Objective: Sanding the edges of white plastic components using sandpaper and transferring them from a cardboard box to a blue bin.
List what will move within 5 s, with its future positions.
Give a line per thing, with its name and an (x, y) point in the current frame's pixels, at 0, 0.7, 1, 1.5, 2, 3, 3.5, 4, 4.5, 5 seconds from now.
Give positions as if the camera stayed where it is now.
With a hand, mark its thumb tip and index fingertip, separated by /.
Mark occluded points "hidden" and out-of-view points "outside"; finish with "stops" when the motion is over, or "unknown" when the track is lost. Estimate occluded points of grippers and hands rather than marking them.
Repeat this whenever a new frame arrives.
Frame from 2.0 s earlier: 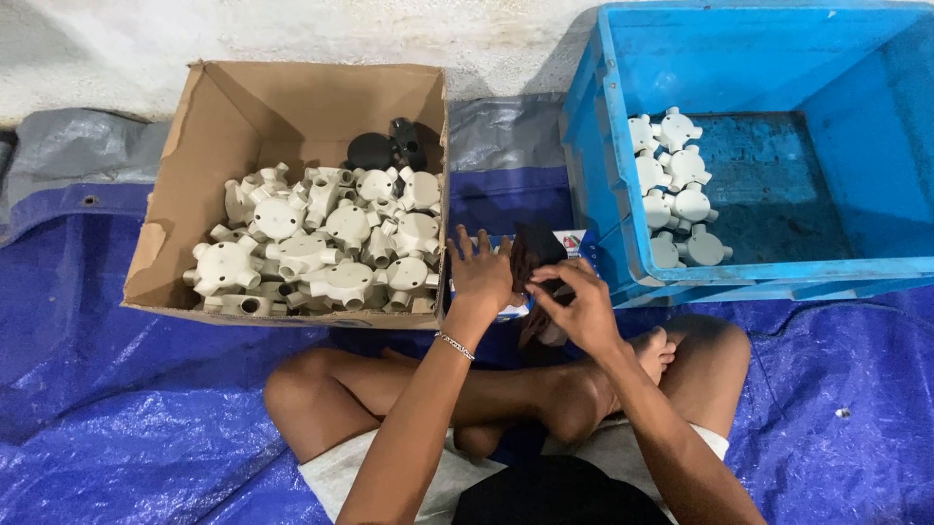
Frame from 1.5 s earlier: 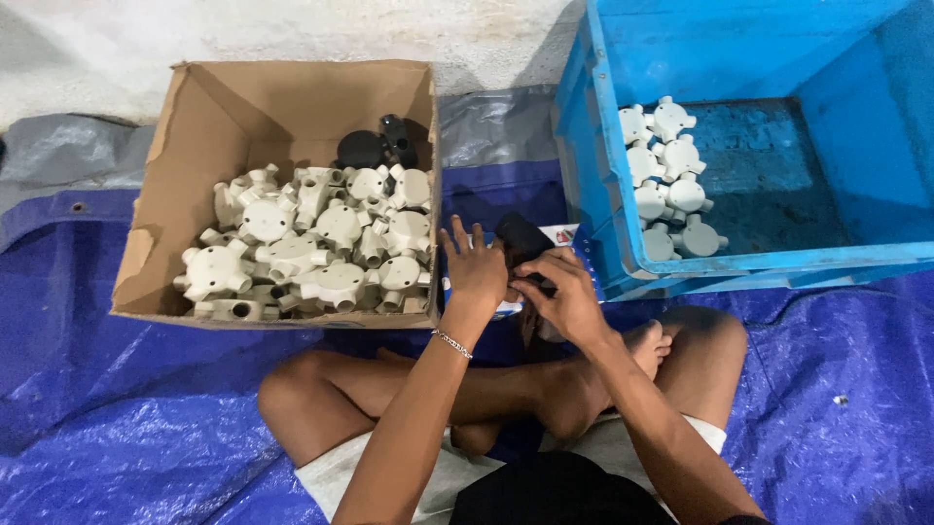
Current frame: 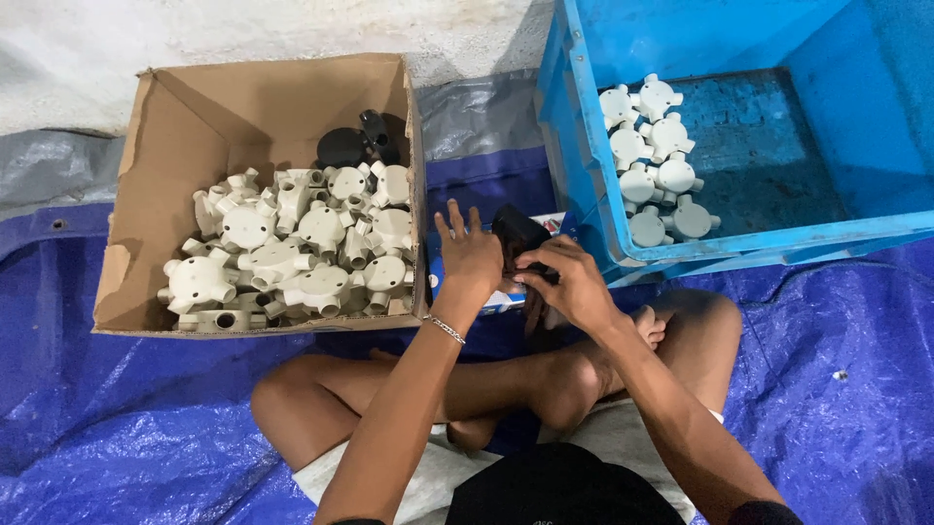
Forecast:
brown and black sandpaper: (521, 248) (521, 250) (528, 252) (520, 252) (535, 254) (524, 258) (523, 255) (525, 247) (531, 266) (523, 260)
left hand: (499, 286)/(489, 242) (491, 288)/(494, 238) (478, 280)/(503, 237) (469, 267)/(497, 241) (482, 258)/(496, 222) (499, 286)/(489, 231) (500, 288)/(487, 236) (502, 279)/(489, 228) (516, 245)/(499, 247) (496, 240)/(489, 236)
right hand: (519, 276)/(515, 260) (511, 287)/(510, 272) (521, 273)/(521, 257) (508, 281)/(504, 267) (527, 261)/(530, 243) (521, 254)/(529, 244) (511, 236)/(511, 226) (518, 261)/(519, 247) (542, 224)/(546, 216) (516, 230)/(518, 222)

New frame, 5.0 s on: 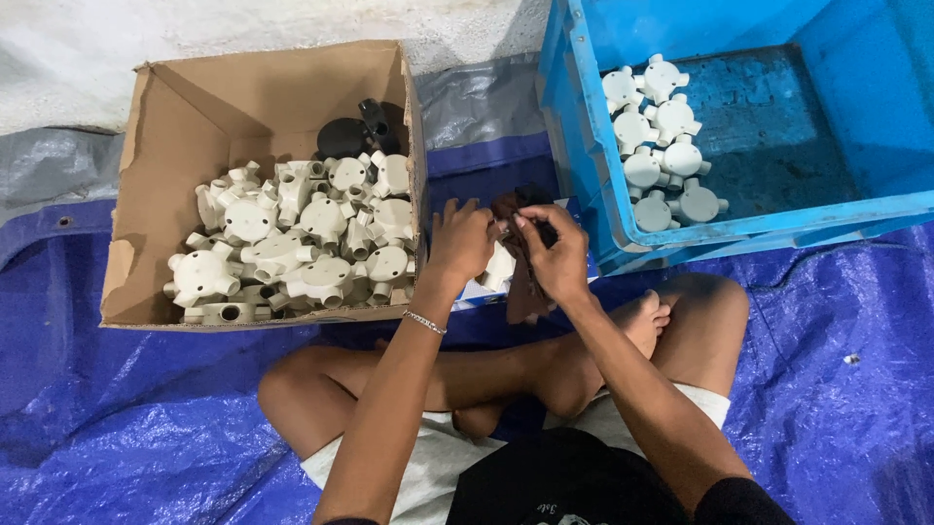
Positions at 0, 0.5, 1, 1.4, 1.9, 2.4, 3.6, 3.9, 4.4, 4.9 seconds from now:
brown and black sandpaper: (525, 248) (523, 243) (523, 240) (516, 234) (520, 231) (510, 227) (520, 214) (520, 223) (501, 221) (514, 222)
left hand: (499, 228)/(492, 224) (501, 281)/(493, 224) (503, 279)/(496, 222) (501, 281)/(493, 226) (505, 282)/(493, 224) (494, 268)/(490, 229) (510, 282)/(489, 221) (508, 283)/(486, 219) (497, 277)/(471, 247) (518, 275)/(473, 225)
right hand: (518, 218)/(520, 209) (526, 228)/(526, 216) (528, 249)/(531, 233) (518, 250)/(520, 236) (519, 232)/(516, 218) (503, 242)/(493, 233) (506, 230)/(501, 222) (515, 250)/(509, 240) (495, 257)/(484, 216) (511, 220)/(508, 181)

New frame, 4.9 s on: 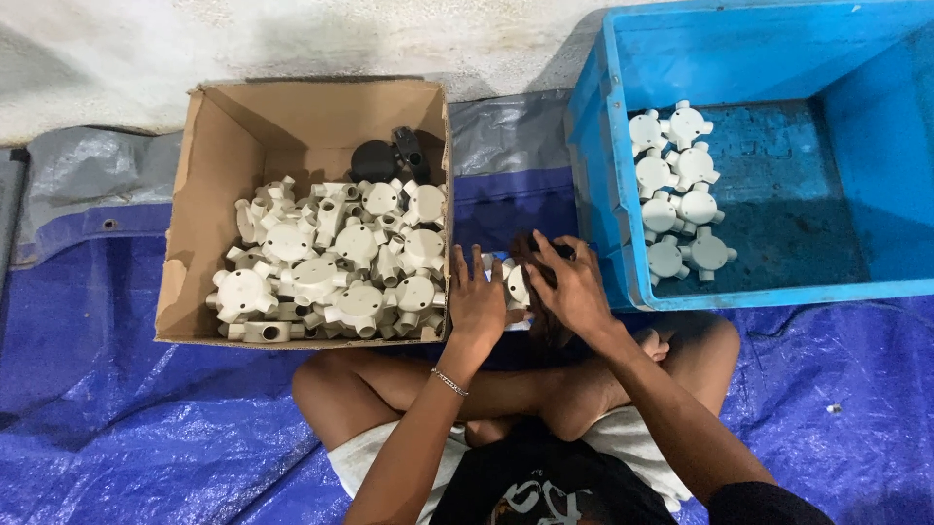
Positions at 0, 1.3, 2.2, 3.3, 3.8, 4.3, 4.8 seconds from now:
brown and black sandpaper: (537, 271) (534, 277) (551, 279) (548, 274) (560, 290) (553, 278) (558, 275)
left hand: (535, 314)/(495, 262) (517, 310)/(497, 266) (509, 295)/(506, 266) (521, 313)/(498, 281) (525, 311)/(504, 305) (521, 308)/(507, 260) (535, 299)/(502, 280)
right hand: (534, 267)/(534, 233) (531, 262)/(532, 243) (536, 314)/(532, 308) (539, 271)/(538, 263) (547, 315)/(545, 301) (549, 276)/(546, 268) (542, 290)/(540, 277)

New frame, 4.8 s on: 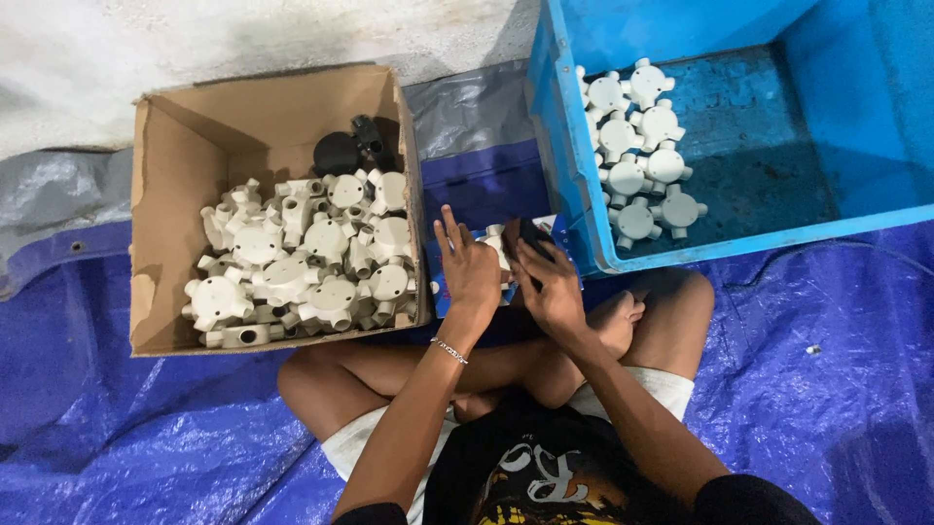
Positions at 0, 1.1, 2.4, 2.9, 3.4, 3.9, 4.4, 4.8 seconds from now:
white plastic junction boxes: (498, 252) (485, 258) (534, 219) (648, 165) (647, 148) (623, 195) hidden hidden
left hand: (510, 274)/(476, 259) (510, 275)/(456, 265) (528, 254)/(519, 175) (628, 189)/(636, 125) (618, 151)/(624, 115) (634, 217)/(622, 228) (610, 224)/(608, 235) (617, 220)/(615, 229)
right hand: (512, 264)/(508, 251) (510, 279)/(492, 236) (546, 265)/(540, 186) (648, 212)/(649, 122) (647, 192)/(659, 117) (612, 189)/(605, 156) (611, 176)/(607, 143) (615, 176)/(614, 153)

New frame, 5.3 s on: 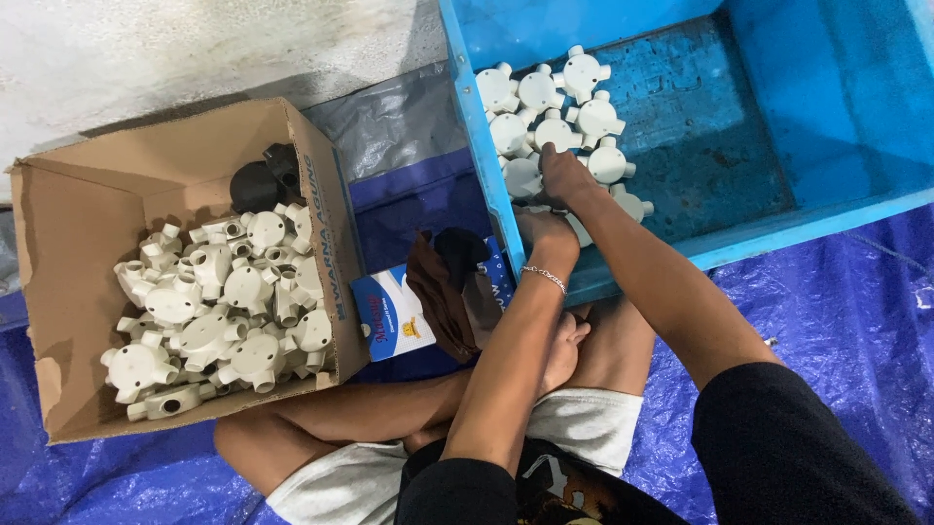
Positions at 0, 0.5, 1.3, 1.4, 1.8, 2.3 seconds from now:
left hand: (553, 236)/(551, 248) (555, 232)/(552, 245) (554, 230)/(553, 240) (556, 230)/(556, 241) (556, 233)/(554, 244) (554, 223)/(548, 221)
right hand: (550, 176)/(548, 157) (548, 173)/(548, 161) (539, 192)/(545, 162) (540, 191)/(545, 161) (543, 190)/(546, 163) (558, 177)/(556, 160)

